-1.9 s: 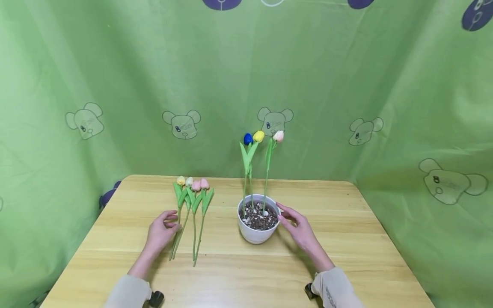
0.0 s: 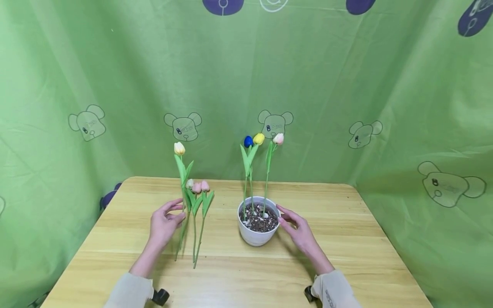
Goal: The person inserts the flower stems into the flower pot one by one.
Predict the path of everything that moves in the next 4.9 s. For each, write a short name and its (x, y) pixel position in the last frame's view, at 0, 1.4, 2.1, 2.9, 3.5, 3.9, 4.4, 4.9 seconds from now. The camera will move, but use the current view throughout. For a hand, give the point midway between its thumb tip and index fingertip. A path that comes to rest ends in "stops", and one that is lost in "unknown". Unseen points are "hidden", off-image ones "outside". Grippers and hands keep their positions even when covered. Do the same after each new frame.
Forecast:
cream-yellow artificial tulip: (183, 184) (225, 157) (251, 155) (282, 168) (281, 169) (284, 179) (291, 185) (289, 184)
left hand: (197, 206) (241, 188) (266, 187) (285, 194) (283, 196) (287, 198) (287, 204) (286, 203)

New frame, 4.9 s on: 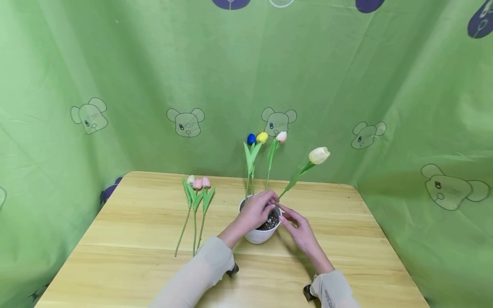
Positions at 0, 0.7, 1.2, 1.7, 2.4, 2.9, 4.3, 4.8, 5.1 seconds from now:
cream-yellow artificial tulip: (291, 183) (294, 184) (290, 179) (279, 169) (273, 171) stops

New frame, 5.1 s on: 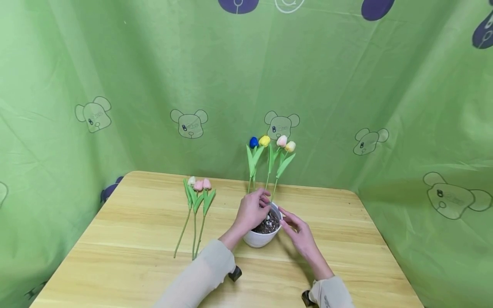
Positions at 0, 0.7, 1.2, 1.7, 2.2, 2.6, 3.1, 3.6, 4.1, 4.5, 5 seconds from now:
white artificial tulip: (190, 207) (190, 207) (190, 207) (190, 207) (190, 207) (190, 207) (191, 208) (188, 207) (187, 200) (192, 189) (222, 167)
left hand: (281, 200) (278, 195) (225, 201) (197, 218) (199, 221) (198, 222) (200, 223) (199, 219) (200, 217) (205, 207) (235, 192)

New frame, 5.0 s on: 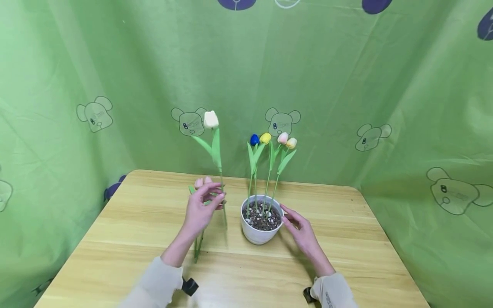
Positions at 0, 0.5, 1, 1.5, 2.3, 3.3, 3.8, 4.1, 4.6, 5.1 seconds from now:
white artificial tulip: (219, 164) (247, 160) (258, 171) (261, 177) (267, 184) (263, 179) (262, 174) (260, 172) (254, 172) (252, 172)
left hand: (236, 190) (264, 186) (272, 193) (274, 199) (275, 205) (275, 201) (274, 195) (272, 192) (268, 191) (264, 190)

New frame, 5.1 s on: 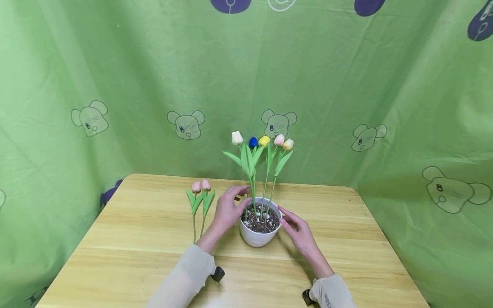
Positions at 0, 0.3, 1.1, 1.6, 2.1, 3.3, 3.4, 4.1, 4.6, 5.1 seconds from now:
pink artificial tulip: (193, 212) (193, 212) (193, 212) (193, 212) (193, 212) (192, 212) (193, 206) (201, 190) (228, 181) (256, 173)
left hand: (262, 191) (257, 191) (223, 204) (209, 219) (208, 222) (202, 221) (202, 220) (212, 208) (238, 201) (263, 195)

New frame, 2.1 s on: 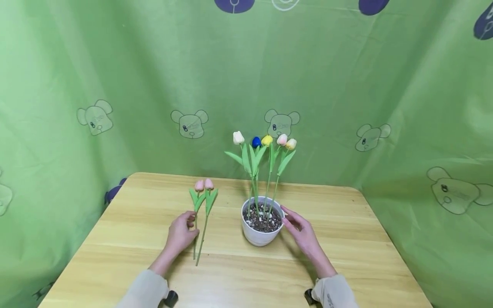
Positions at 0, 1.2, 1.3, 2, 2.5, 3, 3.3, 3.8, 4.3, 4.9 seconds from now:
pink artificial tulip: (196, 210) (195, 210) (196, 204) (204, 187) (230, 178) (258, 171) (269, 175) (277, 177) (280, 183) (280, 190)
left hand: (210, 221) (204, 220) (204, 219) (214, 207) (240, 200) (266, 195) (276, 197) (284, 199) (287, 204) (287, 209)

